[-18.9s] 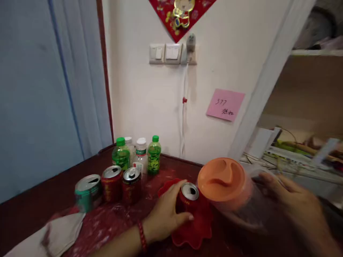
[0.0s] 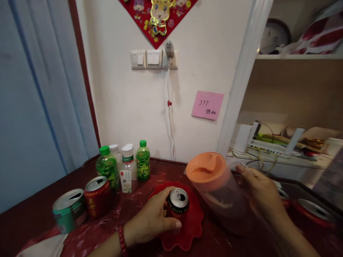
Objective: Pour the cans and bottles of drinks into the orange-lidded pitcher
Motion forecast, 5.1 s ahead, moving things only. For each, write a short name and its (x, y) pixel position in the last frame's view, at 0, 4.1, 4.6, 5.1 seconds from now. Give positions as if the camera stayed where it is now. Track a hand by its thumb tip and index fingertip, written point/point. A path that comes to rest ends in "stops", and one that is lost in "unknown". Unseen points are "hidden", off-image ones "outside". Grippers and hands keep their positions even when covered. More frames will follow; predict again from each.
clear pitcher with orange lid: (220, 191) (235, 174) stops
red can with black rim: (177, 206) hidden hidden outside
teal green drink can: (70, 210) (70, 210) (108, 200) (149, 188)
left hand: (185, 229)/(186, 194) (86, 190)/(77, 167) unknown
right hand: (236, 166)/(240, 179) (298, 211)/(284, 202) (289, 180)/(279, 183) (254, 162)/(249, 160)

